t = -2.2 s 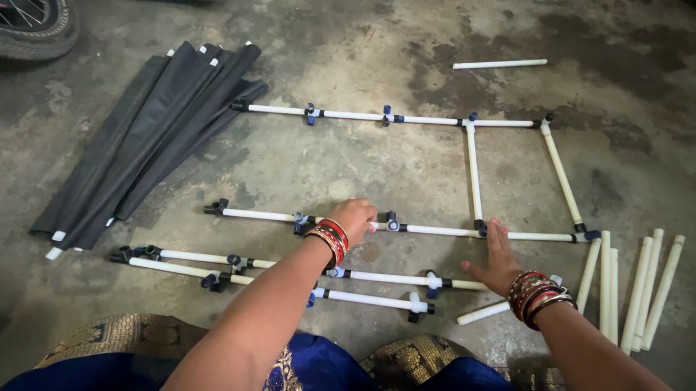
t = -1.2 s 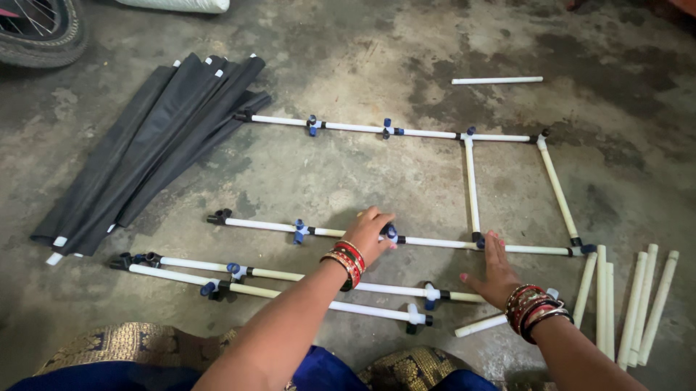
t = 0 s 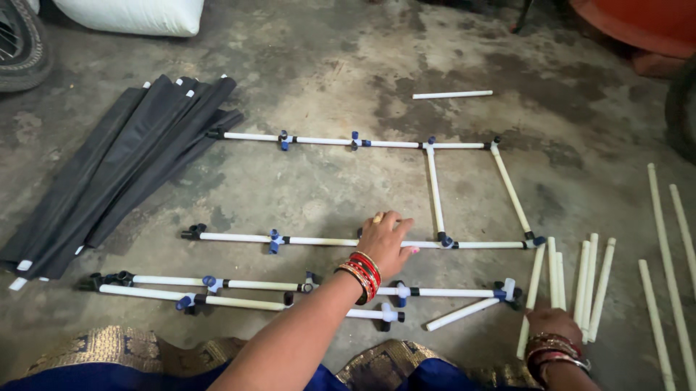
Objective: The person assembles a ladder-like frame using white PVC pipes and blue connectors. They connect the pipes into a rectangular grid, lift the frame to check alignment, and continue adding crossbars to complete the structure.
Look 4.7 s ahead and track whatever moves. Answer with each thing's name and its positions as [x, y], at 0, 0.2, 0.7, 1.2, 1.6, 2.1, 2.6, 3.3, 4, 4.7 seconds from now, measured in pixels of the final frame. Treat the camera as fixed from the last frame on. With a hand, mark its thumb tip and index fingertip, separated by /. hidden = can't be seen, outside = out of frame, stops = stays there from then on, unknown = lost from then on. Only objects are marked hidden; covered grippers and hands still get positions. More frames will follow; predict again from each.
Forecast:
short white PVC pipe: [532, 299] [531, 300] [493, 190] [358, 164] [353, 173] [353, 177] [355, 177] [356, 181] [352, 181] [359, 182]
left hand: [414, 249]/[411, 222] [412, 244]/[407, 218] [428, 234]/[428, 230] [363, 215]/[359, 210] [362, 217]/[355, 214] [363, 221]/[354, 218] [365, 223]/[357, 220] [366, 224]/[354, 223] [365, 226]/[357, 225] [367, 230]/[357, 226]
right hand: [529, 309]/[543, 324] [524, 311]/[535, 325] [475, 220]/[475, 210] [465, 244]/[471, 228] [388, 277]/[382, 244] [380, 282]/[377, 245] [381, 279]/[374, 242] [379, 280]/[372, 248] stops

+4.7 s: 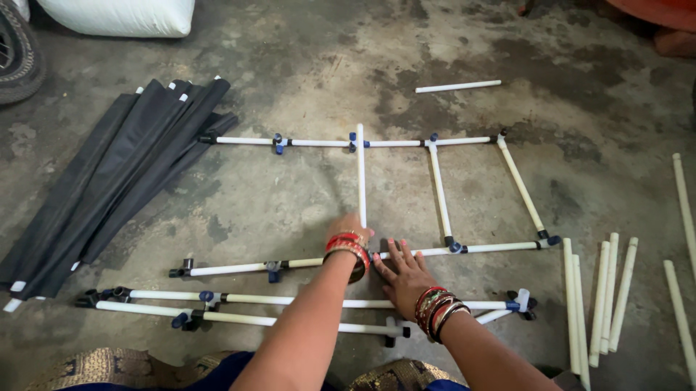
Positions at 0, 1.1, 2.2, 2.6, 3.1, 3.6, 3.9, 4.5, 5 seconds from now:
ladder-like pipe frame with connectors: [368, 199] [368, 200] [372, 205] [373, 205] [377, 204] [383, 205] [385, 208] stops
short white PVC pipe: [362, 185] [361, 193] [373, 191] [375, 193] [380, 190] [390, 187] [388, 194] stops
left hand: [371, 234]/[361, 230] [367, 231]/[355, 227] [382, 235]/[375, 238] [382, 239]/[379, 245] [386, 237]/[384, 241] [388, 237]/[384, 241] [392, 244]/[388, 246] [391, 245]/[389, 244] [394, 246]/[383, 241]
right hand: [385, 288]/[375, 256] [387, 295]/[377, 256] [406, 266]/[405, 256] [410, 262]/[409, 256] [410, 260]/[410, 252] [409, 262]/[409, 260] [402, 264]/[398, 246] [399, 274]/[397, 264] [401, 273]/[396, 263]

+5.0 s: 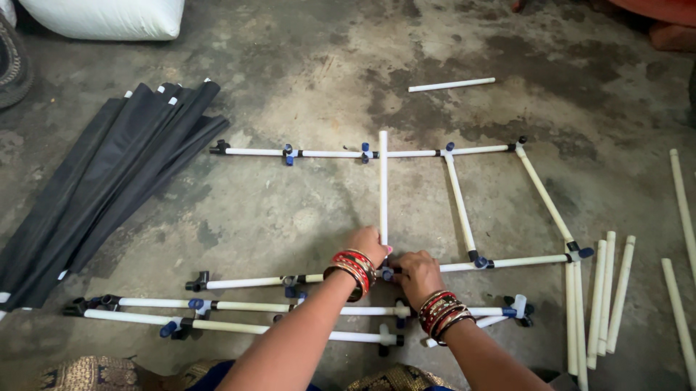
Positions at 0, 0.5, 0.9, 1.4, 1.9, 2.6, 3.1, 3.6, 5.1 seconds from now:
short white PVC pipe: [384, 195] [381, 198] [386, 199] [382, 203] [383, 201] [381, 202] [384, 201] [381, 204] [379, 214]
left hand: [391, 249]/[380, 244] [389, 241]/[389, 235] [395, 249]/[380, 244] [391, 243]/[387, 239] [393, 244]/[384, 237] [394, 244]/[382, 237] [389, 226]/[383, 227] [365, 200]/[361, 202] [347, 160]/[354, 158]
right hand: [398, 277]/[393, 267] [400, 279]/[398, 270] [403, 281]/[400, 273] [402, 280]/[398, 273] [403, 278]/[400, 271] [402, 278]/[400, 269] [395, 258]/[395, 240] [382, 244]/[386, 227] [379, 247]/[384, 228]

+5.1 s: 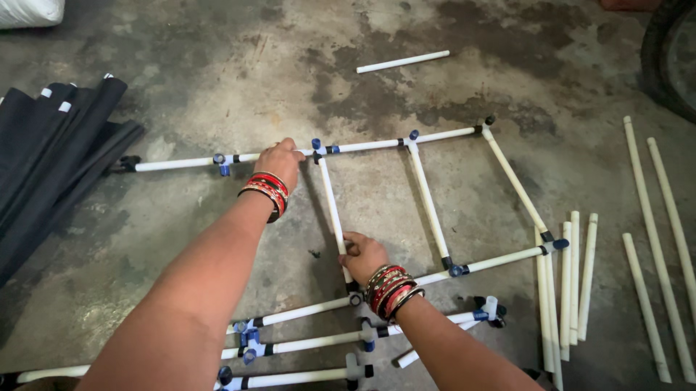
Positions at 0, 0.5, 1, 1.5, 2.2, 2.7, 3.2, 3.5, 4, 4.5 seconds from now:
left hand: [293, 164]/[302, 160] [287, 160]/[294, 146] [290, 153]/[303, 149] [289, 151]/[308, 147] [304, 145]/[312, 138] [305, 138]/[308, 136] stops
right hand: [340, 258]/[343, 235] [341, 263]/[342, 238] [342, 260]/[342, 237] [342, 260]/[341, 237] [345, 251]/[343, 226] stops

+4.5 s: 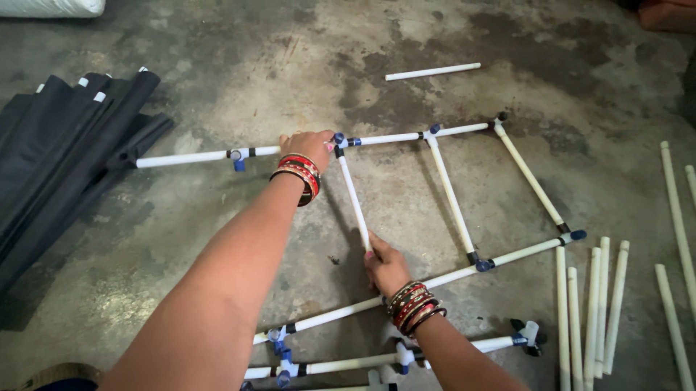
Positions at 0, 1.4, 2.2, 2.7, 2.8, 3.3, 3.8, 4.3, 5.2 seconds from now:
ladder-like pipe frame with connectors: [371, 218] [365, 218] [366, 222] [366, 220] [367, 220] [375, 223] [386, 209] [387, 211] [382, 220]
short white PVC pipe: [574, 332] [574, 332] [574, 332] [574, 332] [574, 332] [574, 332] [574, 332] [574, 332] [594, 309]
left hand: [330, 145]/[333, 141] [343, 147]/[330, 145] [348, 154]/[334, 151] [341, 155]/[332, 152] [338, 155]/[330, 153] [349, 159]/[342, 154] [368, 173]/[366, 145] [380, 239]/[388, 209] [375, 259]/[378, 229]
right hand: [368, 256]/[364, 232] [369, 256]/[363, 233] [366, 254]/[362, 233] [374, 241]/[371, 227] [399, 236]/[389, 226] [396, 245]/[395, 238] [425, 225]/[421, 221] [504, 263]/[513, 244] [579, 308]/[590, 320]

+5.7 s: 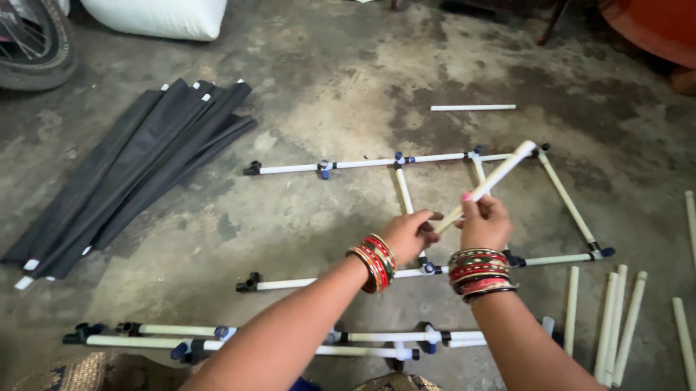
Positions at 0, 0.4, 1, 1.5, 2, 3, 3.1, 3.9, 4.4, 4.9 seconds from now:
short white PVC pipe: [485, 187] [349, 192] [398, 205] [470, 215] [463, 213] [464, 215] [462, 215] [453, 216] stops
left hand: [432, 236]/[438, 221] [346, 221]/[344, 220] [368, 264]/[367, 247] [345, 302]/[345, 274] [345, 282]/[342, 265] [351, 287]/[347, 267] [345, 292]/[346, 265] [336, 284]/[333, 276] [333, 291]/[327, 277] [336, 287]/[326, 282]
right hand: [468, 197]/[470, 198] [389, 256]/[391, 241] [405, 258]/[407, 253] [456, 259]/[457, 258] [455, 260]/[455, 258] stops

